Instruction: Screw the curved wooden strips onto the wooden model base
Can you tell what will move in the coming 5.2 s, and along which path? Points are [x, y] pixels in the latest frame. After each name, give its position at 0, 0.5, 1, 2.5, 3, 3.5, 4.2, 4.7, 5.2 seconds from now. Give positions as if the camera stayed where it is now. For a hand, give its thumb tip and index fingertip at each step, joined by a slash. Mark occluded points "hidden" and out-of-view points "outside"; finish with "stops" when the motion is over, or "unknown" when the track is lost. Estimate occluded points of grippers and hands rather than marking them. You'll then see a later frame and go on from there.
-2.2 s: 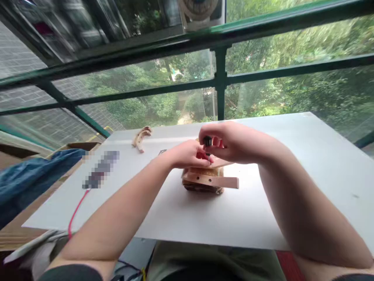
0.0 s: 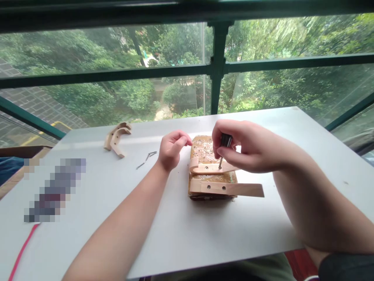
small black-handled screwdriver: [224, 146] [221, 148] [223, 155] [217, 152] hidden hidden [219, 146] [219, 147] [221, 149]
left hand: [188, 140]/[192, 146] [225, 168]/[219, 168] [222, 170]/[220, 167] [223, 168]/[221, 165] [222, 169]/[218, 174] [225, 169]/[222, 166] [222, 168]/[223, 164] [223, 168]/[221, 162] [220, 169]/[220, 168]
right hand: [224, 152]/[219, 151] [225, 154]/[218, 156] [229, 164]/[214, 162] [218, 157]/[216, 159] unknown

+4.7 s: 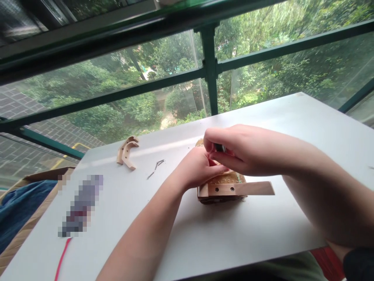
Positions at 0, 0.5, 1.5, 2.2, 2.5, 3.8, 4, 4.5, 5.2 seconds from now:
left hand: [229, 168]/[226, 163] [226, 169]/[226, 168] [226, 168]/[220, 168] [226, 170]/[226, 162] [226, 169]/[227, 163] [228, 164]/[227, 160] [226, 163]/[223, 163] stops
right hand: [217, 156]/[213, 155] [223, 155]/[220, 160] [217, 158]/[222, 159] [214, 156]/[220, 156] [214, 154]/[219, 155] [224, 155]/[230, 152] [222, 156]/[225, 155] [226, 153]/[227, 157] [220, 155]/[230, 156]

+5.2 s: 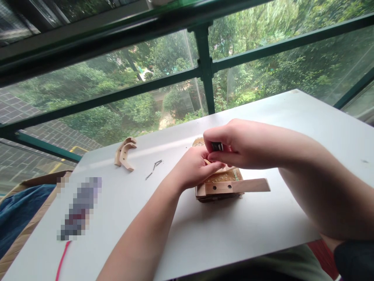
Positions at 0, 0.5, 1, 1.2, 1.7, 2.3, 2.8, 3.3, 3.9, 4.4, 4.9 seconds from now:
right hand: [214, 154]/[224, 154] [214, 153]/[225, 151] [214, 152]/[222, 149] [213, 152]/[222, 149] [214, 152]/[222, 150] [221, 151]/[219, 148] [217, 152]/[220, 147] [219, 151]/[227, 144] [225, 147]/[216, 148] [217, 153]/[227, 149] [226, 145]/[219, 147]

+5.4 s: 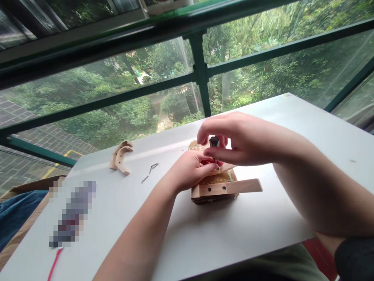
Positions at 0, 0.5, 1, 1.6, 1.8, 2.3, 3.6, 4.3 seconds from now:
small black-handled screwdriver: [214, 146] [216, 149] [219, 149] [213, 153] [212, 151] [212, 150] [215, 149] [215, 151]
left hand: [216, 166]/[221, 167] [218, 163]/[219, 166] [184, 163]/[194, 166] [195, 174]/[200, 168] stops
right hand: [211, 153]/[206, 148] [220, 150]/[207, 151] [214, 146]/[228, 147] [220, 157]/[208, 158] [219, 153]/[207, 154] [211, 155]/[214, 149] [222, 151]/[216, 149] [216, 158]/[224, 152]

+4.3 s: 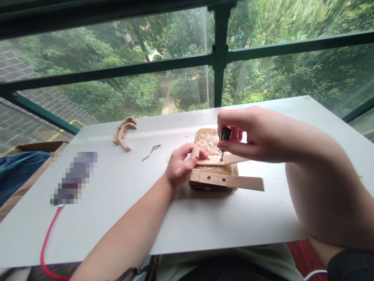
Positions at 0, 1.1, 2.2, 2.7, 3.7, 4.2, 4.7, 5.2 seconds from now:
right hand: [225, 145]/[234, 140] [228, 141]/[214, 140] [221, 143]/[235, 139] [216, 145]/[224, 147] [224, 142]/[236, 134] [218, 129]/[231, 134] [213, 134]/[228, 137] [225, 141]/[215, 142]

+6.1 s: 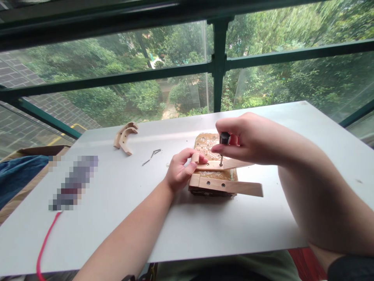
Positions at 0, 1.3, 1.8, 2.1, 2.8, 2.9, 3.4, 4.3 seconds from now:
right hand: [216, 150]/[235, 144] [227, 145]/[206, 142] [222, 154]/[214, 154] [217, 152]/[223, 144] [217, 145]/[217, 145] [217, 149]/[215, 150] [230, 144]/[218, 145] [220, 153]/[235, 144]

